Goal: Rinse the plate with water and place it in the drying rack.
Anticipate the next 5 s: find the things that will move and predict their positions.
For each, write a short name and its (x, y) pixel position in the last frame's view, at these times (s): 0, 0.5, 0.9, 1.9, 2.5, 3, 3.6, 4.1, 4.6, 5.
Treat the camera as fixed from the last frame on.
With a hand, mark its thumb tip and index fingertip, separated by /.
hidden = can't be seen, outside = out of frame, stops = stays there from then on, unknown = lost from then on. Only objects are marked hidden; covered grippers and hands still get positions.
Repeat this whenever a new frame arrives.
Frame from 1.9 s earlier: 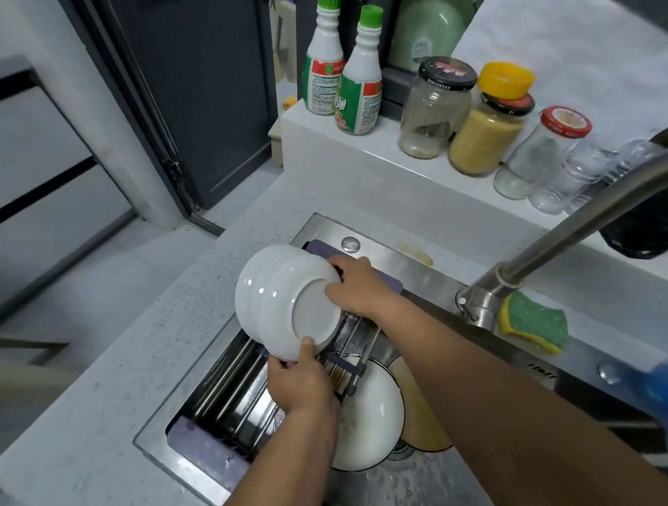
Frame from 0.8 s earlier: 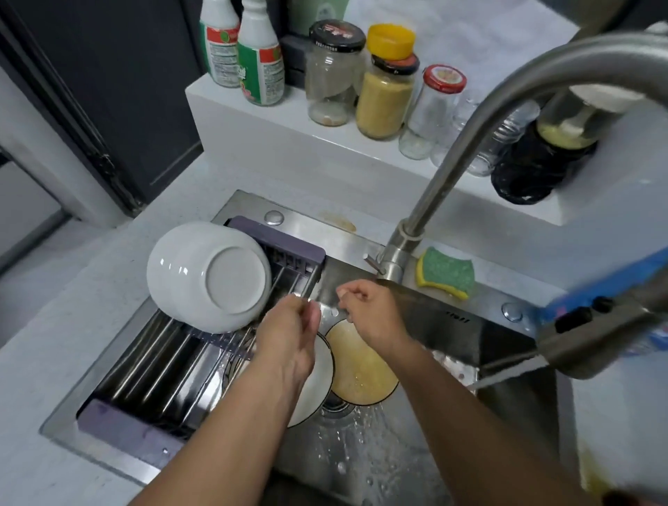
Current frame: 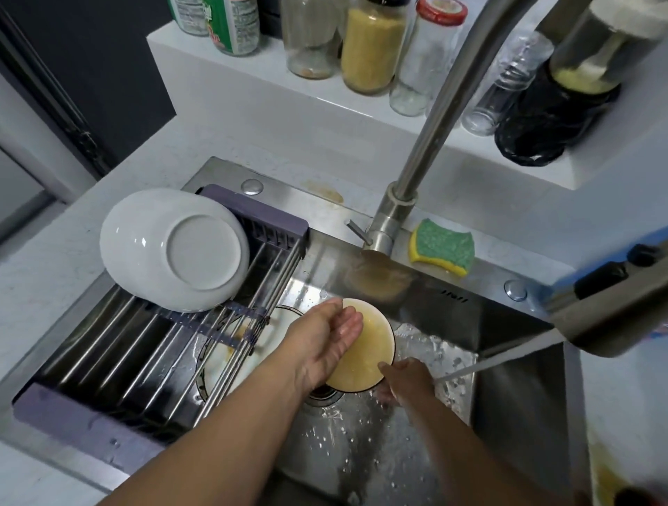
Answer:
white ribbed plate with dark rim: (355, 345) (367, 354) (399, 377) (394, 367) (420, 369) (430, 356) (427, 353) (415, 369) (440, 371) (442, 390)
left hand: (343, 306)/(349, 302) (359, 321)/(362, 321) (363, 351)/(368, 351) (369, 378)/(370, 363) (379, 350)/(385, 324) (409, 390)/(414, 360) (419, 410)/(413, 375) (392, 342)/(384, 341) (409, 390)/(408, 378) (416, 406)/(425, 376)
right hand: (380, 365)/(388, 373) (403, 383)/(398, 376) (431, 417)/(426, 394) (433, 391)/(429, 400) (482, 363)/(472, 372) (486, 379)/(479, 375) (477, 379)/(462, 383) (479, 402)/(460, 379) (494, 362)/(479, 394) (509, 324)/(483, 343)

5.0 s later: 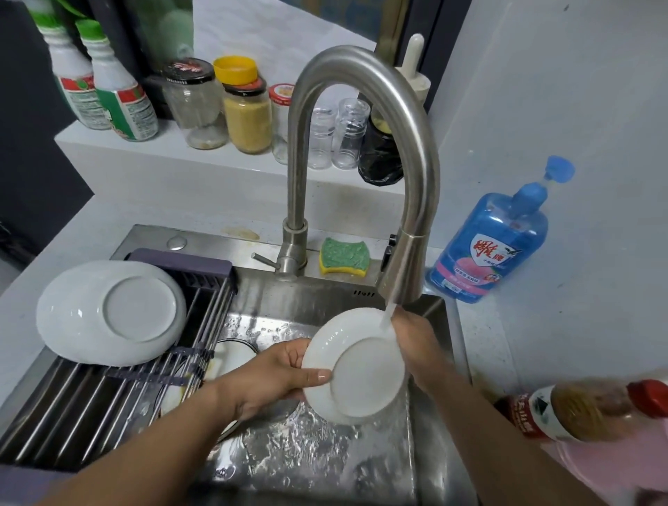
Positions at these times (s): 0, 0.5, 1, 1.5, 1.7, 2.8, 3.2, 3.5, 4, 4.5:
white ribbed plate with dark rim: (355, 366) (347, 360) (347, 362) (363, 358) (358, 342) (351, 330) (355, 357) (351, 374) (347, 360) (354, 357)
left hand: (328, 380)/(336, 358) (336, 358)/(336, 349) (322, 327)/(318, 325) (355, 290)/(361, 295) (327, 303)/(331, 326) (364, 394)/(358, 358) (343, 400)/(354, 354) (350, 396)/(360, 357) (333, 379)/(340, 343) (310, 317)/(322, 327)
right hand: (391, 303)/(379, 323) (349, 311)/(347, 298) (368, 304)/(362, 331) (387, 307)/(379, 325) (406, 296)/(389, 318) (405, 321)/(373, 325) (385, 304)/(379, 318) (327, 298)/(328, 314) (377, 310)/(373, 319) (354, 305)/(356, 321)

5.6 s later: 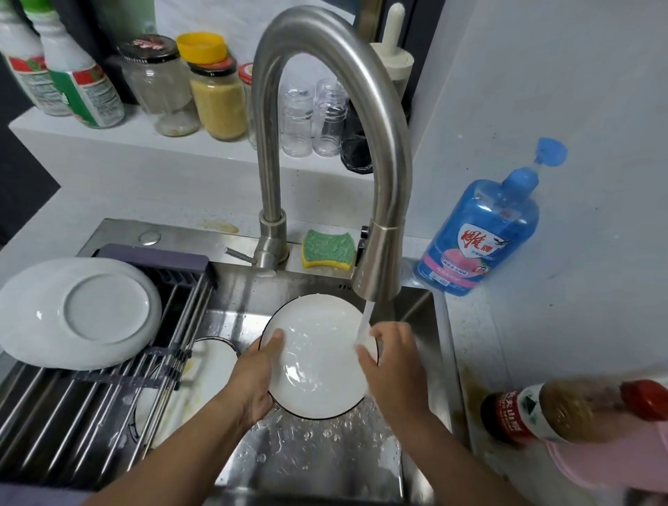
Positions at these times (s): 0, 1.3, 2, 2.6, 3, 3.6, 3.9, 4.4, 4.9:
white ribbed plate with dark rim: (318, 356) (331, 375) (170, 326) (92, 308) (103, 319) (104, 314) stops
plate with dark leaf pattern: (133, 426) (133, 426) (133, 426) (133, 426) (133, 426) (133, 426) (133, 426) (133, 426) (74, 420)
left hand: (283, 330)/(291, 338) (299, 417)/(312, 387) (103, 373)/(111, 337) (76, 366)/(67, 359) (109, 365)/(107, 374) (117, 356)/(112, 398) (148, 361)/(147, 376) (211, 412)/(185, 398) (225, 383)/(197, 376)
right hand: (358, 347)/(368, 337) (384, 372)/(376, 379) (221, 344)/(225, 335) (126, 284)/(122, 269) (119, 284)/(121, 265) (151, 289)/(150, 271) (223, 317)/(218, 307) (210, 373)/(220, 365) (211, 368)/(227, 368)

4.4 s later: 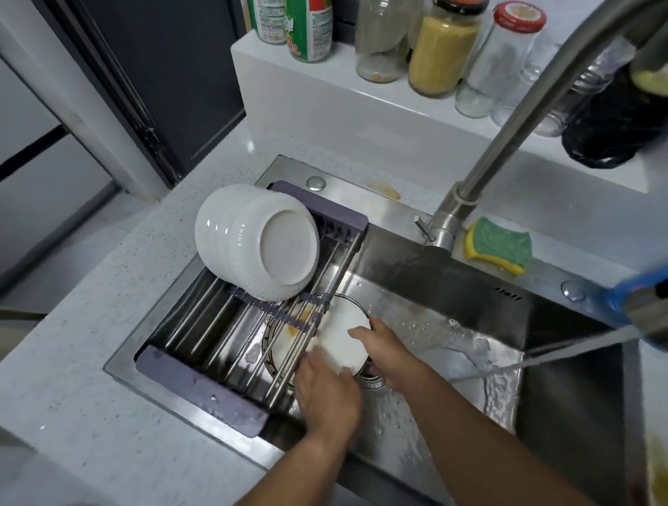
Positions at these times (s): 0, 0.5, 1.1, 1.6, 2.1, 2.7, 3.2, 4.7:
white dark-rimmed plate: (323, 338) (323, 338) (351, 347) (399, 352) (418, 361) (454, 383) (472, 399) (494, 373)
plate with dark leaf pattern: (268, 347) (270, 345) (302, 359) (352, 329) (380, 321) (414, 336) (438, 349) (482, 442)
left hand: (342, 370)/(317, 346) (361, 348)/(328, 328) (385, 364)/(360, 336) (392, 360)/(393, 328) (381, 363)/(364, 319) (419, 387)/(403, 333) (426, 389)/(416, 352) (471, 410)/(468, 382)
right hand: (345, 332)/(348, 325) (344, 326)/(350, 329) (383, 347)/(375, 346) (429, 361)/(422, 357) (446, 378)/(440, 372) (493, 404)/(489, 386) (528, 423)/(529, 420) (540, 403)/(529, 404)

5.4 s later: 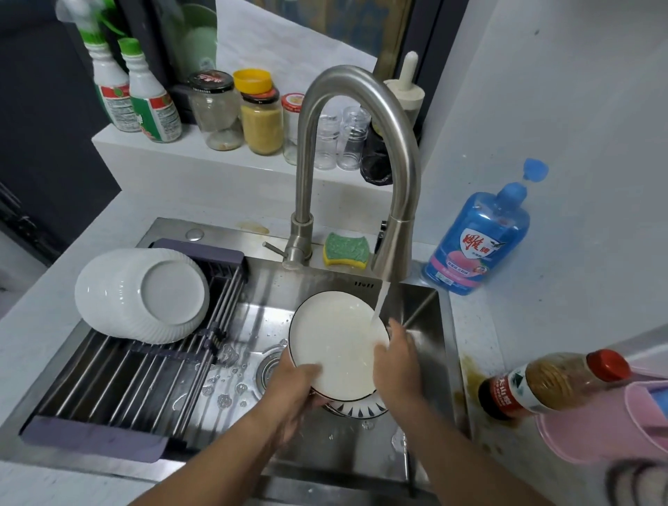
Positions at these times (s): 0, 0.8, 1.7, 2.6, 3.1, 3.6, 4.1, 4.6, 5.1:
white dark-rimmed plate: (339, 345) (337, 341) (355, 334) (339, 340) (352, 347) (351, 337) (345, 339) (341, 339) (348, 353)
left hand: (320, 370)/(318, 344) (295, 310)/(320, 326) (331, 319)/(323, 313) (318, 324)/(322, 318) (352, 308)/(346, 292) (322, 301)/(331, 324) (341, 342)/(341, 332) (369, 364)/(356, 338) (358, 365)/(361, 342)
right hand: (384, 344)/(388, 324) (358, 366)/(355, 351) (358, 308)/(368, 303) (369, 292)/(371, 318) (359, 298)/(358, 317) (384, 298)/(372, 312) (371, 308)/(363, 328) (375, 328)/(353, 340) (352, 292)/(345, 302)

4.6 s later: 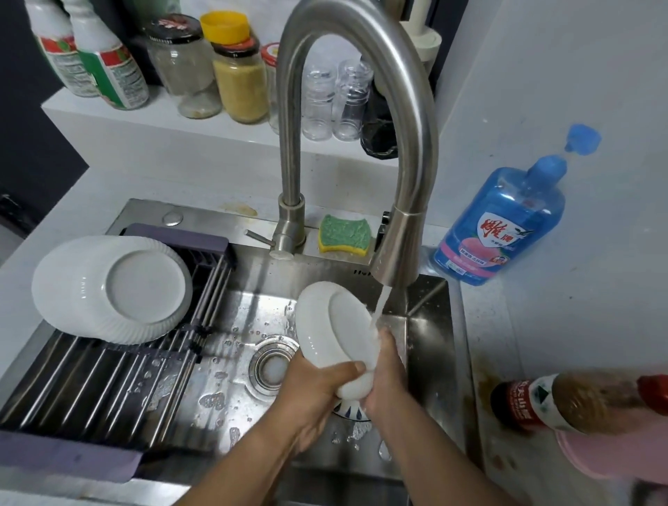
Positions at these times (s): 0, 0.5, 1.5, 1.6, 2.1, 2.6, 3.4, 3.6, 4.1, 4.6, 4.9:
white dark-rimmed plate: (337, 339) (343, 358) (348, 336) (348, 335) (349, 345) (342, 354) (340, 333) (327, 332) (331, 330) (298, 349) (241, 313)
left hand: (367, 375)/(354, 342) (355, 378)/(359, 345) (341, 303)/(316, 280) (338, 289)/(308, 276) (302, 305)/(319, 321) (309, 355)/(329, 343) (335, 374)/(327, 360) (322, 361)/(316, 349) (295, 326)/(294, 309) (261, 373)/(268, 359) (203, 349)/(213, 325)
right hand: (376, 325)/(351, 337) (349, 288)/(343, 296) (391, 299)/(385, 313) (401, 297)/(390, 314) (407, 305)/(390, 323) (387, 333)/(374, 345) (387, 314)/(379, 321) (370, 314)/(369, 318) (370, 345)/(360, 349) (342, 337)/(330, 371) (280, 307)/(300, 294)

